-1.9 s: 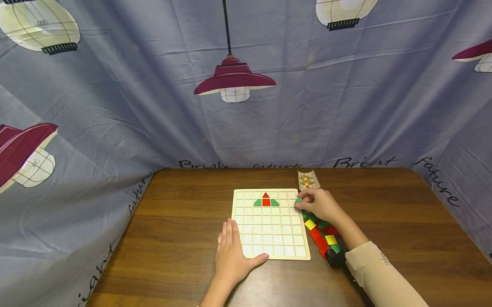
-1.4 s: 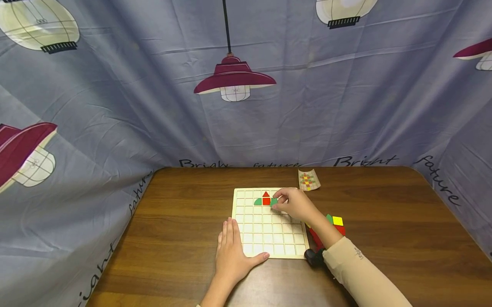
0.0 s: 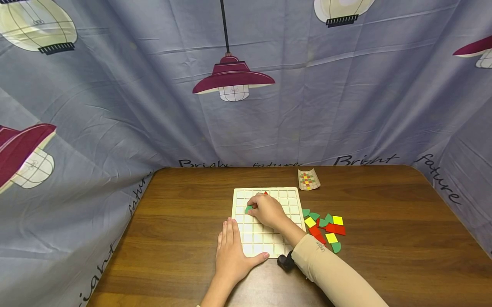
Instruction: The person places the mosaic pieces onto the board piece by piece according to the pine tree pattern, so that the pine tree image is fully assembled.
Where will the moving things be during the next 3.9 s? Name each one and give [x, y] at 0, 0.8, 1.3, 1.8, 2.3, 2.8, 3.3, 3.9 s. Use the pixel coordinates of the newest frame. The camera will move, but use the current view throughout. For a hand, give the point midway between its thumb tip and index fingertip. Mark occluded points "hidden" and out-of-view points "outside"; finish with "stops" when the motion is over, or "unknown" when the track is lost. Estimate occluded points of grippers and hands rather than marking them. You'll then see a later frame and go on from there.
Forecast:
right hand: [252, 211] [253, 212] [255, 214] [269, 211] [314, 212] [345, 230] stops

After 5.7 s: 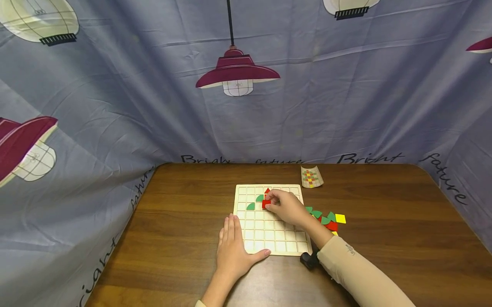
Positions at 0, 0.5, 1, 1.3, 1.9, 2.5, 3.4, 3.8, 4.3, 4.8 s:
right hand: [270, 205] [263, 205] [263, 208] [263, 208] [264, 210] [268, 211] [328, 212] [346, 220] [345, 221] [344, 213]

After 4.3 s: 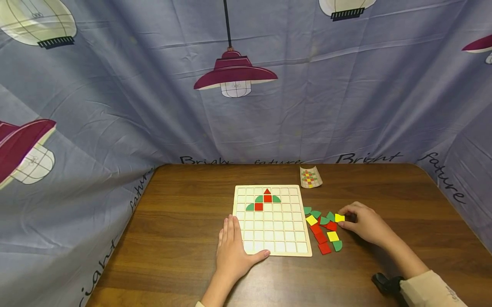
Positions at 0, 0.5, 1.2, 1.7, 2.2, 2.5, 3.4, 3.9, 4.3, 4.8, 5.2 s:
yellow square mosaic piece: [340, 218] [339, 211] [295, 206] [272, 205] [268, 205] stops
right hand: [344, 221] [343, 213] [300, 207] [276, 207] [271, 206] [272, 207] [272, 209] [276, 214] [299, 214] [333, 222] [336, 226]

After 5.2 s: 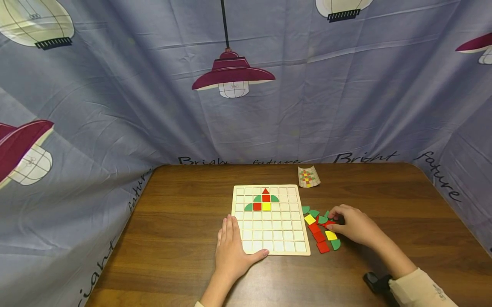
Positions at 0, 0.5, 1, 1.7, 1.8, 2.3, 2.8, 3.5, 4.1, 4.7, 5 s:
red square mosaic piece: [330, 224] [334, 223] [335, 216] [296, 204] [290, 203] [278, 204] stops
right hand: [334, 225] [337, 225] [339, 217] [300, 205] [295, 204] [281, 205] [278, 207] [279, 209] [287, 207] [323, 207] [335, 210]

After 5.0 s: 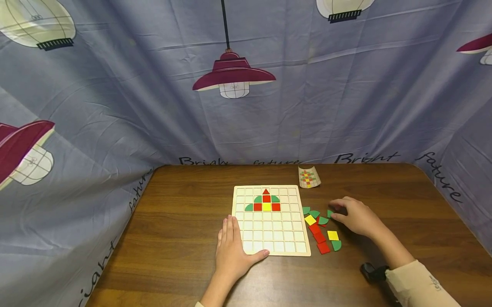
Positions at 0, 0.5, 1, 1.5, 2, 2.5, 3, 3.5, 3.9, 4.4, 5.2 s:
green quarter-circle mosaic piece: [331, 214] [331, 213] [333, 213] [333, 213] [332, 213] [332, 213] [332, 213] [335, 214] [325, 205] [294, 204] [285, 204]
right hand: [335, 211] [333, 213] [334, 214] [338, 210] [337, 214] [338, 217] [334, 214] [337, 215] [328, 207] [297, 205] [286, 207]

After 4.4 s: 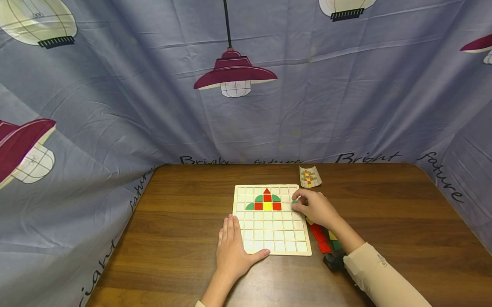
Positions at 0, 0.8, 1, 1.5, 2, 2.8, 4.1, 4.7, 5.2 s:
green quarter-circle mosaic piece: [295, 203] [286, 204] [286, 205] [286, 206] [286, 207] [286, 207] [286, 207] [286, 207] hidden
green quarter-circle mosaic piece: [324, 220] [324, 220] [324, 220] [324, 220] [324, 220] [324, 220] [323, 214] [295, 209] [270, 212]
right hand: [298, 205] [287, 207] [286, 207] [287, 208] [290, 209] [327, 207] [323, 215] [299, 211] [272, 215]

